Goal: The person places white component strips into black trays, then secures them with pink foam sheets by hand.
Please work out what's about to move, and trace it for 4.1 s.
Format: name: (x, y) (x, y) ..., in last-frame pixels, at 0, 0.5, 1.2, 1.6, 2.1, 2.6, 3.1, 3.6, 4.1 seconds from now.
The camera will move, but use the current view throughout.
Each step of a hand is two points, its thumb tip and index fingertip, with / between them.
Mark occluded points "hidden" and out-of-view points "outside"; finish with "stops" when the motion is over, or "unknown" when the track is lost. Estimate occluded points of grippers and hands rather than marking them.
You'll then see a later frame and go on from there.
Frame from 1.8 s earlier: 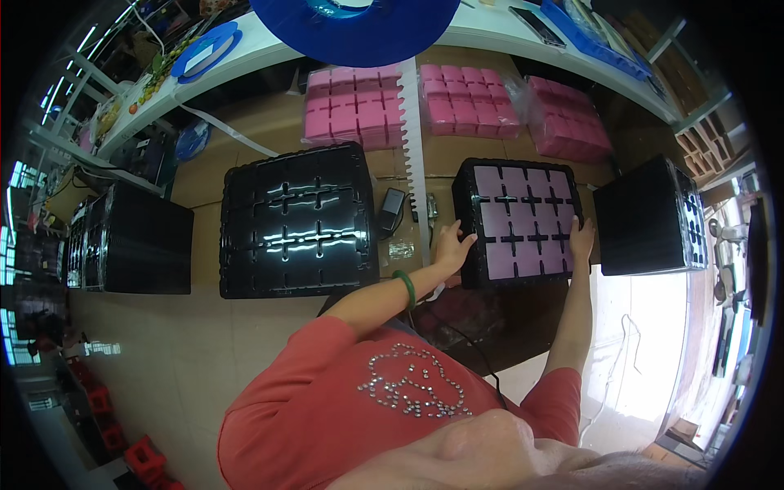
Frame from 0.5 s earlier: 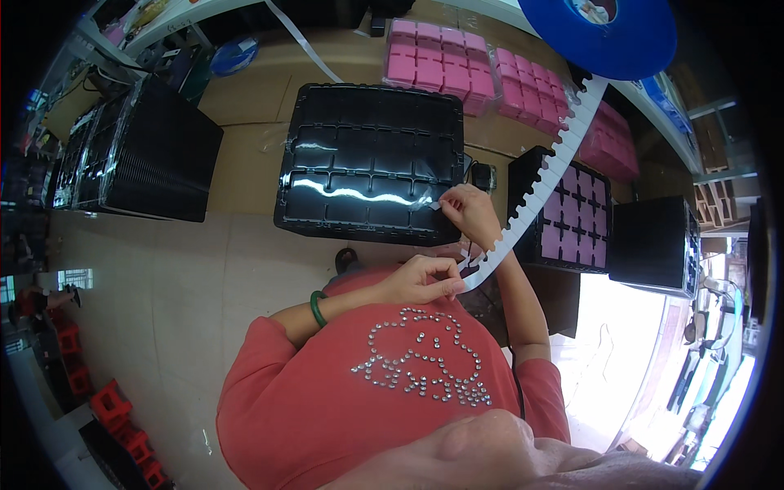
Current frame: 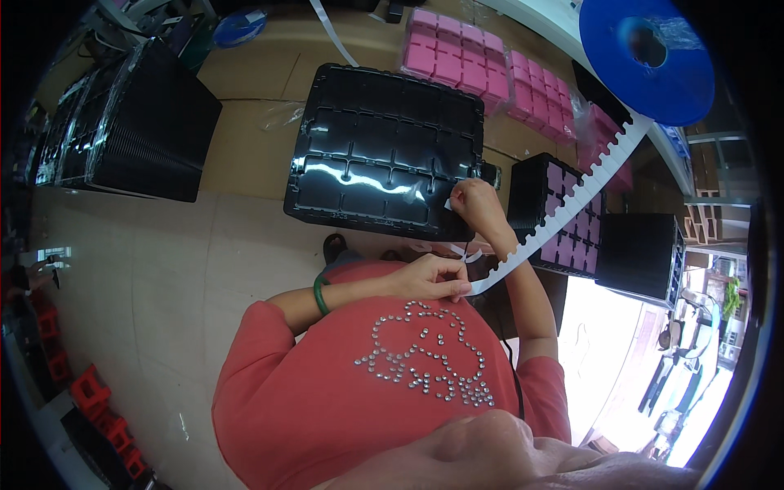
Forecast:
white notched adhesive strip: (568, 211) (564, 208) (554, 199) (552, 188) (550, 184) (551, 178) (552, 178) (541, 182) (520, 171)
left hand: (468, 290)/(458, 294) (458, 290)/(449, 294) (458, 274)/(450, 282) (450, 263)/(445, 271) (443, 261)/(437, 269) (441, 252)/(435, 261) (443, 259)/(437, 267) (436, 255)/(430, 262) (416, 254)/(411, 261)
right hand: (455, 199)/(457, 195) (449, 205)/(452, 204) (499, 269)/(497, 256) (496, 224)/(492, 221) (463, 109)/(465, 106) (458, 112)/(461, 111) (467, 114)/(467, 112) (504, 261)/(506, 254) (459, 220)/(454, 217)

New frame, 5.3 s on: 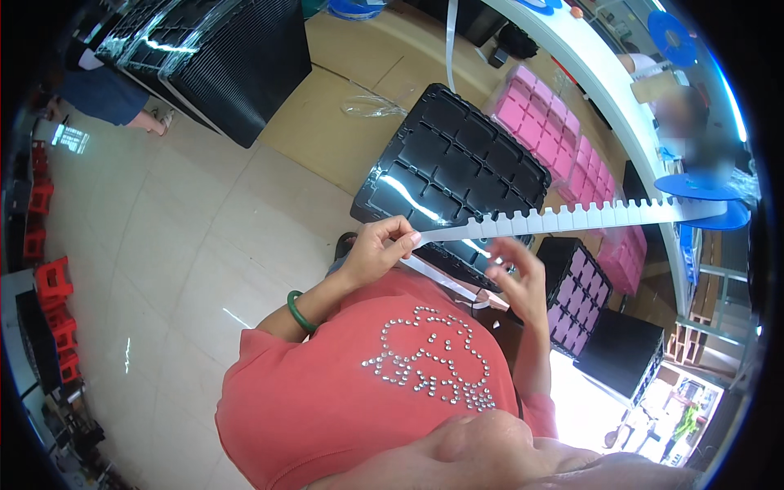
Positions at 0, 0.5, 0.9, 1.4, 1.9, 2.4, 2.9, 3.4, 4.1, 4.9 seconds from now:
white notched adhesive strip: (551, 222) (532, 166) (533, 168) (535, 205) (537, 143) (551, 212) (560, 242) (544, 187) (551, 209) (558, 233)
small white adhesive tab: hidden hidden hidden hidden hidden hidden hidden (458, 153) (443, 111) (444, 110)
left hand: (416, 238)/(411, 248) (390, 216)/(386, 195) (399, 206)/(397, 189) (386, 213)/(382, 199) (401, 185)/(400, 175) (407, 225)/(404, 199) (458, 281)/(462, 289) (442, 251)/(443, 244) unknown
right hand: (486, 269)/(493, 247) (406, 182)/(412, 177) (406, 181)/(411, 176) (424, 201)/(417, 195) (411, 167)/(412, 160) (435, 219)/(432, 213) (469, 270)/(456, 259) (467, 156)/(466, 154) (449, 108)/(452, 107) (451, 109)/(453, 108)

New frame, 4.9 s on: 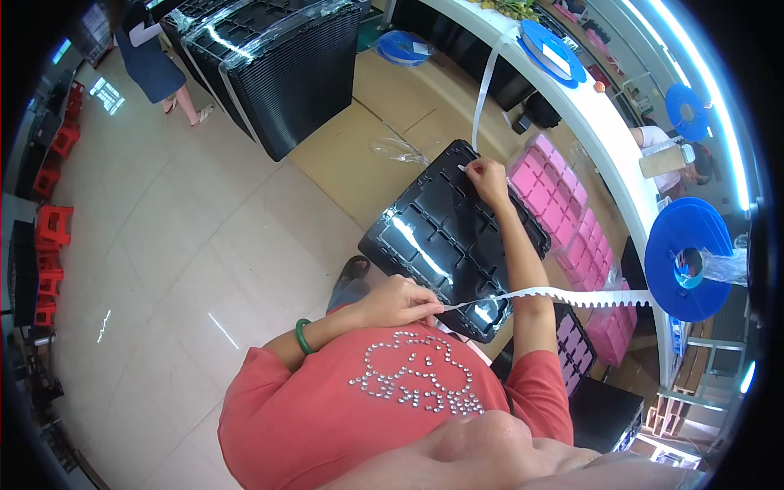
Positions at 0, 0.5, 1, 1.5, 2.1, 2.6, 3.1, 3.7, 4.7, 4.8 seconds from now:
white notched adhesive strip: (548, 293) (554, 272) (579, 325) (595, 327) (601, 319) stops
pink foam sheet: (548, 185) (548, 185) (548, 185) (548, 185) (550, 197) (561, 224) (569, 224) (555, 219) (490, 255) (488, 256)
left hand: (440, 309)/(437, 314) (441, 331)/(441, 332) (464, 348)/(466, 342) (481, 388)/(499, 376) (460, 286)/(473, 271) (503, 272)/(516, 258) (549, 223)/(566, 205) (522, 203)/(537, 203) (415, 258)/(431, 252) (412, 265)/(429, 252)
right hand: (468, 168)/(470, 168) (464, 162)/(467, 161) (527, 299)/(524, 304) (573, 325)/(576, 322) (545, 234)/(546, 234) (555, 240)/(556, 234) (568, 241)/(569, 239) (562, 274)/(568, 262) (490, 344)/(496, 327) (495, 349)/(498, 332)

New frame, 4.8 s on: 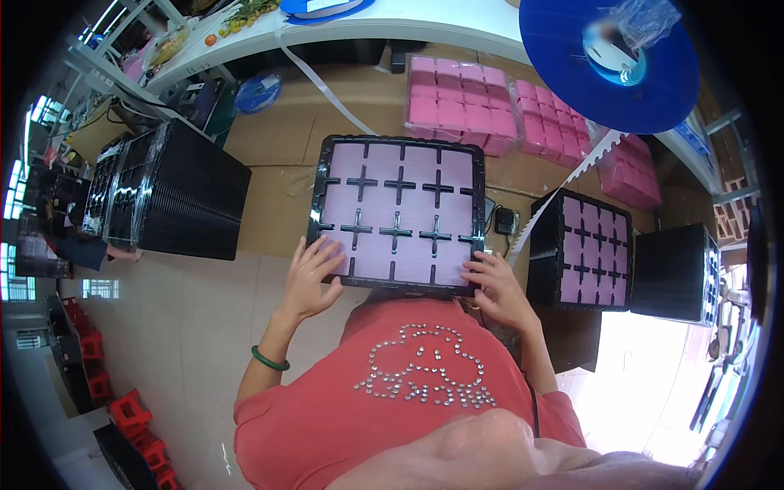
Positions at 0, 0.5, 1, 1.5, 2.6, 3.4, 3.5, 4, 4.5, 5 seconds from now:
black plastic tray: (397, 213) (397, 213) (397, 213) (409, 220) (593, 270) (590, 268) (590, 267) (594, 272) (594, 267) (592, 256)
pink foam sheet: (397, 212) (395, 211) (396, 215) (408, 219) (592, 270) (589, 268) (589, 266) (593, 272) (594, 267) (592, 256)
left hand: (335, 274)/(343, 251) (336, 188)/(333, 164) (318, 259)/(310, 234) (310, 240)/(304, 219) (558, 277)/(550, 254) (555, 279)/(549, 256) (555, 280)/(549, 257) (563, 317)/(570, 304) (571, 308)/(572, 296) (574, 268)/(572, 241)
right hand: (476, 288)/(468, 270) (451, 197)/(467, 172) (467, 272)/(482, 241) (499, 255)/(504, 238) (628, 287)/(635, 286) (624, 280)/(634, 279) (623, 277)/(633, 276) (631, 298)/(641, 295) (621, 295)/(630, 290) (618, 242)/(624, 241)

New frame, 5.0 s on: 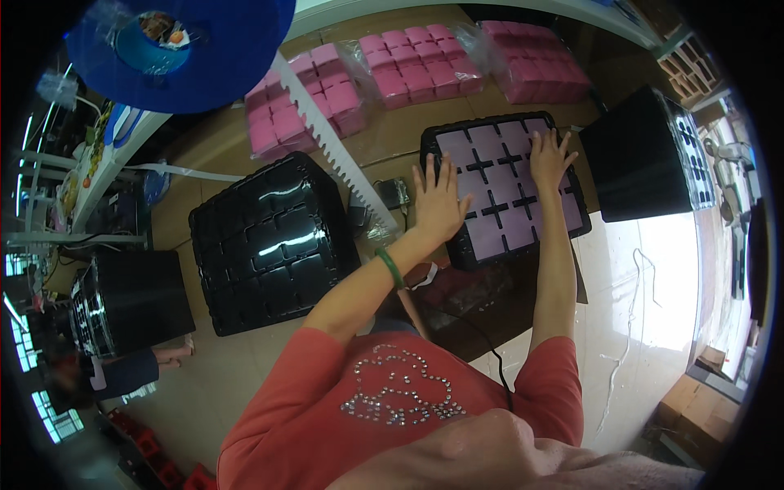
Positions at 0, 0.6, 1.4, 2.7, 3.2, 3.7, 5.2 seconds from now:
white notched adhesive strip: (328, 141) (336, 158) (271, 202) (253, 231) (224, 241) (165, 306) (171, 307)
left hand: (467, 198)/(450, 168) (372, 276)/(351, 249) (306, 326)/(287, 279) (285, 364)/(304, 328) (285, 348)/(308, 341) (236, 356)/(256, 357) (215, 341)/(229, 330)
right hand: (526, 137)/(537, 131) (358, 250)/(355, 246) (322, 274)/(326, 268) (318, 272)/(320, 269) (318, 325)/(316, 313) (234, 293)/(239, 287) (269, 305)/(268, 294)

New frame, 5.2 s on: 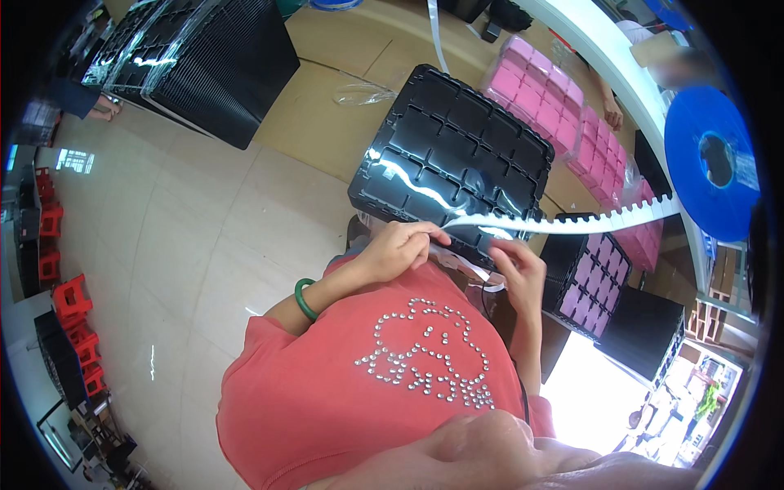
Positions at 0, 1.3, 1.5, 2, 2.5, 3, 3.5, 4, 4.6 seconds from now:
white notched adhesive strip: (564, 225) (579, 214) (580, 215) (590, 226) (581, 225) (582, 229) (581, 219) (583, 219) (560, 196)
small white adhesive tab: hidden (531, 156) (529, 155) (532, 157) (548, 234) (531, 156) hidden hidden hidden
left hand: (420, 233)/(440, 237) (444, 262)/(465, 279) (446, 261)/(467, 279) (456, 269)/(471, 287) (451, 262)/(469, 279) (449, 269)/(469, 286) (451, 259)/(471, 277) (455, 254)/(473, 273) (422, 228)/(447, 243)
right hand: (495, 255)/(495, 245) (535, 156)/(537, 156) (532, 160)/(534, 160) (536, 158)/(538, 159) (555, 235)/(553, 237) (537, 156)/(538, 155) (551, 202)/(553, 205) (493, 245)/(489, 236) (459, 108)/(462, 108)

